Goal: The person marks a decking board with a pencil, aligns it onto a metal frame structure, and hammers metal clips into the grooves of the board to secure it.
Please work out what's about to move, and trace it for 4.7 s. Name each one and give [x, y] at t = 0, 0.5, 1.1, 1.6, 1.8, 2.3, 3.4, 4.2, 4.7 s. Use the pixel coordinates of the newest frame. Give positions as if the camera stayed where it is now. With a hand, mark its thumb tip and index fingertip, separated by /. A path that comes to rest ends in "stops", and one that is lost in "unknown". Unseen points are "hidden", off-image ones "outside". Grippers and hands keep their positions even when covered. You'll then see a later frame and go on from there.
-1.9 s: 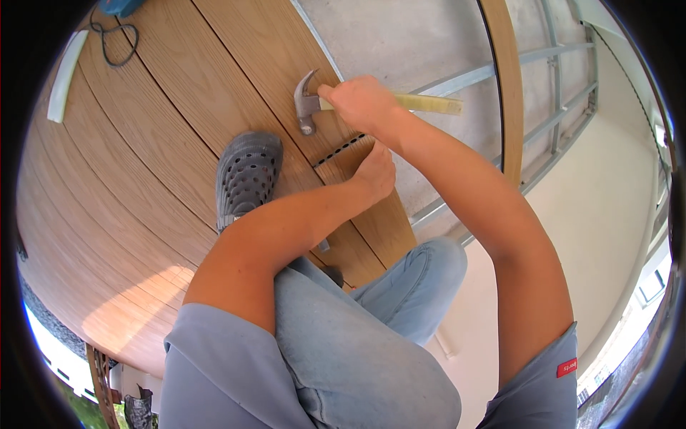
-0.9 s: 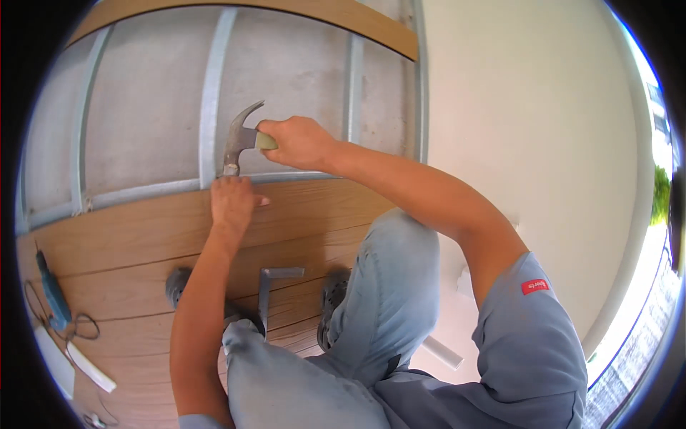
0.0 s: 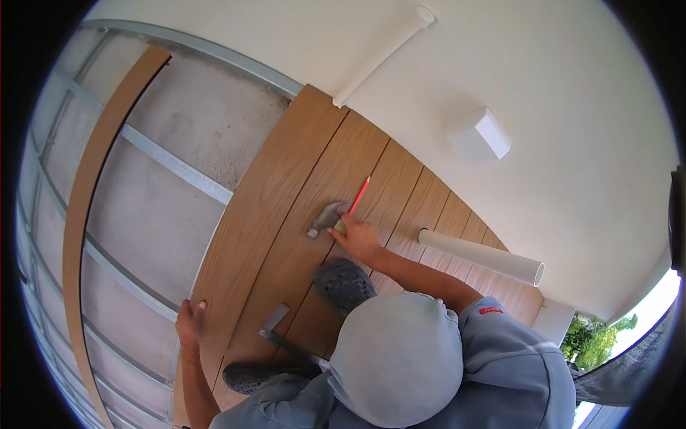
claw hammer with yellowish handle: [352, 233] [349, 235] [346, 236] [346, 237] [346, 237] [347, 238] [348, 238] [256, 200] [165, 329]
short brown decking board: [255, 209] [249, 214] [247, 213] [246, 215] [245, 214] [246, 214] [249, 215] [233, 269] [229, 274]
left hand: [201, 304]/[191, 305] [198, 304]/[191, 303] [197, 304]/[193, 304] [196, 304]/[191, 304] [196, 304]/[192, 305] [196, 304]/[191, 304] [199, 308]/[193, 308] [225, 292]/[194, 288] [221, 278]/[196, 271]
right hand: [330, 231]/[343, 221] [329, 231]/[341, 223] [328, 233]/[340, 225] [328, 234]/[338, 224] [328, 235]/[338, 224] [329, 234]/[338, 225] [327, 239]/[336, 229] [251, 222]/[261, 204] [183, 336]/[183, 339]

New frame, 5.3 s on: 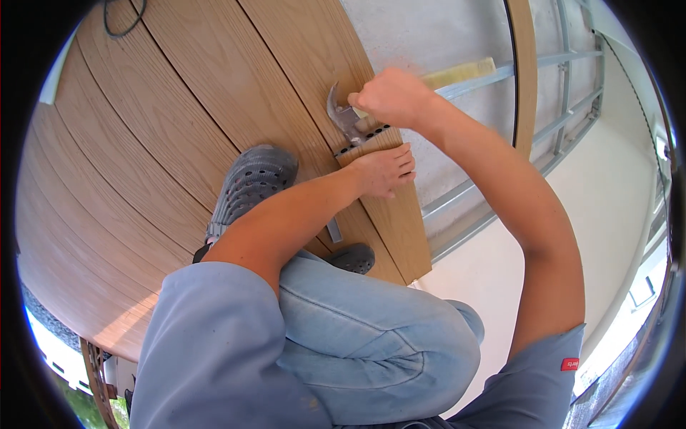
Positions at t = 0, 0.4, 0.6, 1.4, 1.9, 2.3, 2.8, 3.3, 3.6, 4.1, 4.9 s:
claw hammer with yellowish handle: [401, 94] [399, 98] [394, 84] [401, 98] [406, 93] [466, 181] [382, 271] [356, 267] [359, 275] [365, 276] [365, 276]
left hand: [393, 193]/[412, 170] [395, 194]/[413, 171] [395, 194]/[412, 172] [397, 194]/[412, 171] [397, 195]/[414, 172] [396, 192]/[413, 171] [391, 189]/[413, 169] [380, 135]/[392, 123] [382, 135]/[382, 116] [377, 137]/[369, 104] [384, 140]/[374, 107]
right hand: [372, 98]/[364, 89] [374, 100]/[367, 94] [373, 89]/[368, 86] [378, 99]/[368, 96] [388, 96]/[388, 88] [448, 175]/[457, 179] [371, 256]/[371, 262] [352, 255]/[348, 262] [356, 257]/[349, 265] [407, 255]/[410, 264] [414, 249]/[411, 262]

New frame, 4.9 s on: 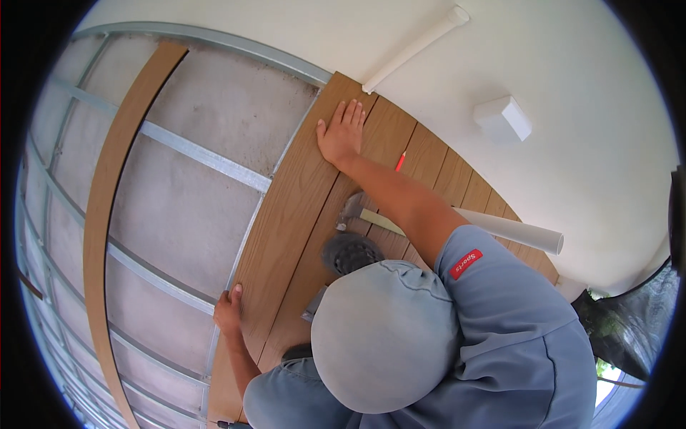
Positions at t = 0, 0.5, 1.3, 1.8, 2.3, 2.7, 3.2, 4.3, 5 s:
short brown decking board: [287, 204] [286, 208] [286, 220] [268, 273] [265, 269] [269, 262] [267, 257] [267, 262] [267, 271]
left hand: [237, 285]/[227, 293] [236, 288]/[230, 296] [236, 312]/[223, 304] [238, 309]/[222, 303] [240, 307]/[225, 301] [241, 306]/[227, 302] [238, 310]/[227, 305] [243, 307]/[226, 302] [233, 324]/[221, 321]
right hand: [322, 120]/[346, 101] [318, 123]/[342, 103] [334, 97]/[359, 80] [232, 291]/[215, 285] [250, 291]/[221, 286] [236, 283]/[231, 271] [224, 280]/[237, 262] [228, 273]/[240, 256] [227, 280]/[240, 265]

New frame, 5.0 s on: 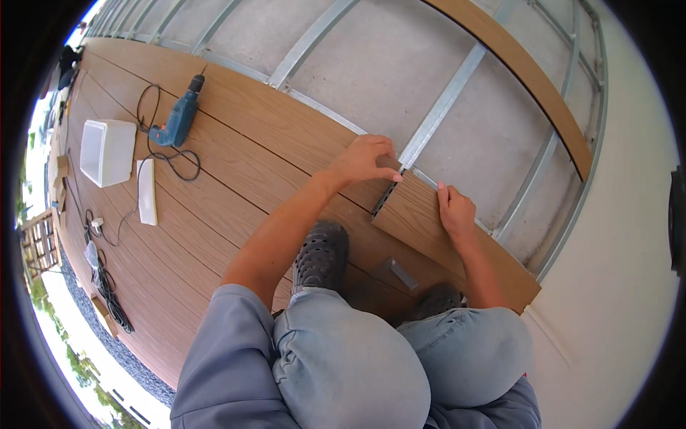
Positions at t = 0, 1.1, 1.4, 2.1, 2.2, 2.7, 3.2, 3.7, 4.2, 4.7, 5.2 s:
short brown decking board: [459, 242] [464, 248] [481, 251] [496, 265] [497, 265] [496, 265] [504, 274] [506, 278] [503, 259] [479, 224] [536, 183]
left hand: [398, 177]/[393, 154] [162, 197]/[147, 195] [160, 200]/[149, 200] [362, 180]/[354, 176] [379, 192]/[372, 188] [380, 185]/[374, 178] [391, 182]/[381, 176] [380, 184]/[370, 182] [383, 136]/[374, 131] [305, 124]/[306, 117] [399, 77]/[394, 83]
right hand: [443, 186]/[447, 200] [450, 187]/[449, 206] [443, 177]/[440, 200] [434, 175]/[429, 197] [430, 172]/[426, 195] [431, 166]/[424, 188] [437, 162]/[428, 183] [432, 166]/[422, 186] [436, 124]/[428, 140] [360, 101]/[361, 120] [462, 117]/[464, 118]

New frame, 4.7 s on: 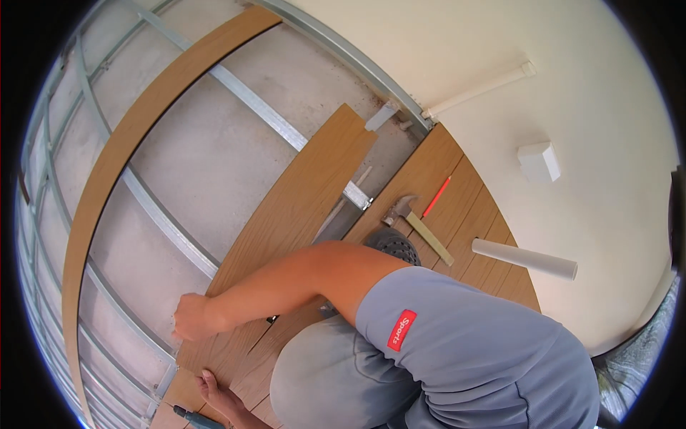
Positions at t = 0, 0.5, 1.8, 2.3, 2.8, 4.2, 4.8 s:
claw hammer with yellowish handle: [419, 227] [419, 227] [419, 227] [350, 210] [360, 251] [345, 269] [369, 230]
short brown decking board: [284, 220] [214, 175] [181, 252] stops
flat white block: hidden hidden outside [229, 293] [244, 276] [248, 283] [253, 279]
left hand: [202, 372]/[199, 362] [158, 278]/[166, 275] outside [221, 322]/[205, 285] [237, 265]/[237, 246] [233, 272]/[236, 243] [237, 273]/[240, 244]
right hand: [178, 336]/[194, 328] [174, 245]/[178, 233] [442, 211]/[445, 200] [380, 213]/[376, 198] [359, 266]/[367, 258] [332, 264]/[346, 272] [352, 220]/[359, 228]

